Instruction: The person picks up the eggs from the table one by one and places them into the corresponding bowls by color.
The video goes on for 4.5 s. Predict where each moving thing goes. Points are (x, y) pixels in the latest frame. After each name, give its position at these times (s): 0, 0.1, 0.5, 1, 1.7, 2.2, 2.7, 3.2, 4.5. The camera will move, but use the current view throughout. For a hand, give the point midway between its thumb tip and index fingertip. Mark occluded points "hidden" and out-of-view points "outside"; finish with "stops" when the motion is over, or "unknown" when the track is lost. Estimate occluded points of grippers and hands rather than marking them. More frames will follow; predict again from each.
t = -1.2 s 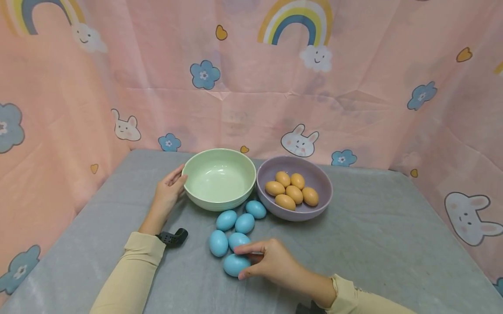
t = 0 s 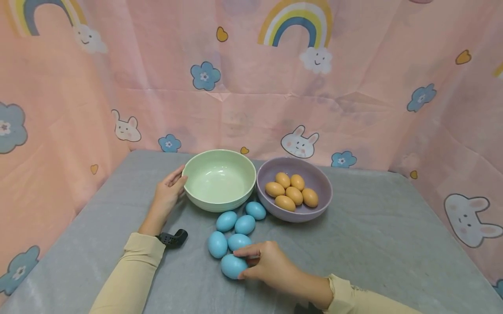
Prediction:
blue egg: (233, 266) (232, 261) (230, 213) (217, 186) (210, 191) stops
right hand: (242, 263) (242, 257) (240, 212) (226, 184) (220, 190) (220, 188) (235, 200) (250, 225) (247, 244)

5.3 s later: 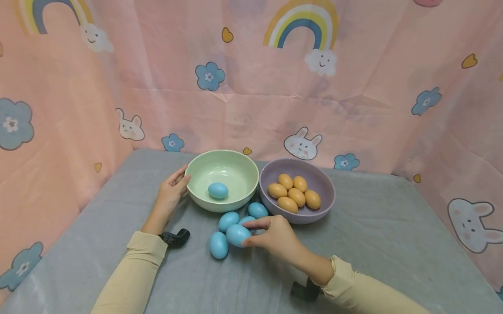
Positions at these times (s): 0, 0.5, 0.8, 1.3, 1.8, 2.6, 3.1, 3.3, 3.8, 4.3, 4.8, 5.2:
blue egg: (239, 235) (235, 197) (233, 182) (225, 172) (224, 172) (222, 180) (222, 184) (221, 184) (231, 184) stops
right hand: (249, 233) (246, 194) (242, 180) (235, 171) (233, 170) (231, 177) (232, 179) (231, 176) (240, 181) (258, 202) (265, 218) (266, 227)

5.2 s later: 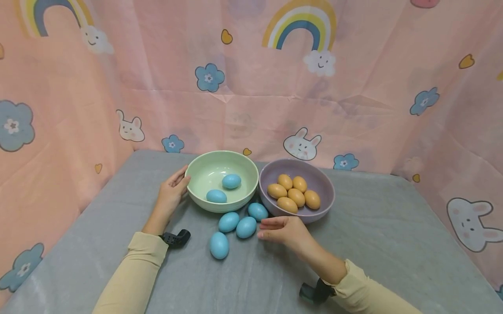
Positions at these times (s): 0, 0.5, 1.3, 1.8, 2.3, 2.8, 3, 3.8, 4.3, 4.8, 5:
blue egg: (246, 228) (246, 228) (245, 228) (243, 229) (243, 210) (233, 181) (230, 175) (227, 163) (224, 169) (225, 172) (225, 175)
right hand: (266, 227) (263, 231) (257, 227) (252, 226) (253, 208) (242, 179) (239, 172) (236, 163) (233, 168) (234, 172) (233, 174)

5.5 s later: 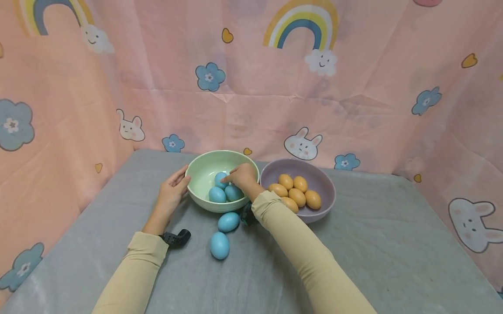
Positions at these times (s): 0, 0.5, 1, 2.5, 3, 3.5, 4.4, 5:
blue egg: (219, 245) (219, 245) (219, 245) (219, 246) (218, 246) (216, 246) (219, 180) (231, 165)
right hand: (233, 178) (232, 174) (242, 195) (233, 243) (228, 244) (224, 242) (228, 177) (239, 164)

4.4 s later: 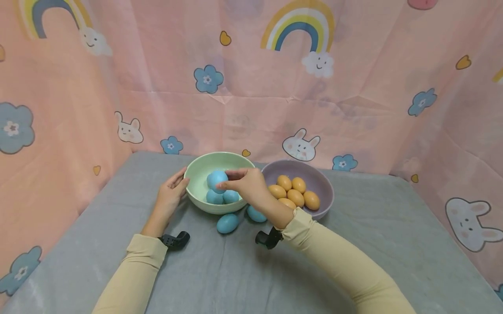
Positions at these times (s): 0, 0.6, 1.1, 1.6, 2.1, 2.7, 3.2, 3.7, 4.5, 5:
blue egg: (218, 181) (230, 166) (233, 167) (231, 172) (228, 178) (227, 185) stops
right hand: (226, 179) (237, 165) (241, 166) (238, 171) (236, 177) (234, 175) (243, 181) (260, 203) (273, 224) (271, 223)

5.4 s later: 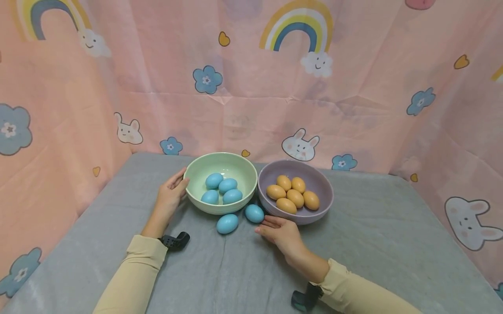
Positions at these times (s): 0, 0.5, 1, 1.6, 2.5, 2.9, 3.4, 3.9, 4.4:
blue egg: (254, 214) (247, 216) (245, 219) (246, 218) (230, 187) (215, 179) (204, 177) (201, 181) (203, 188)
right hand: (267, 222) (260, 222) (256, 218) (256, 215) (242, 184) (227, 175) (215, 175) (211, 179) (211, 185)

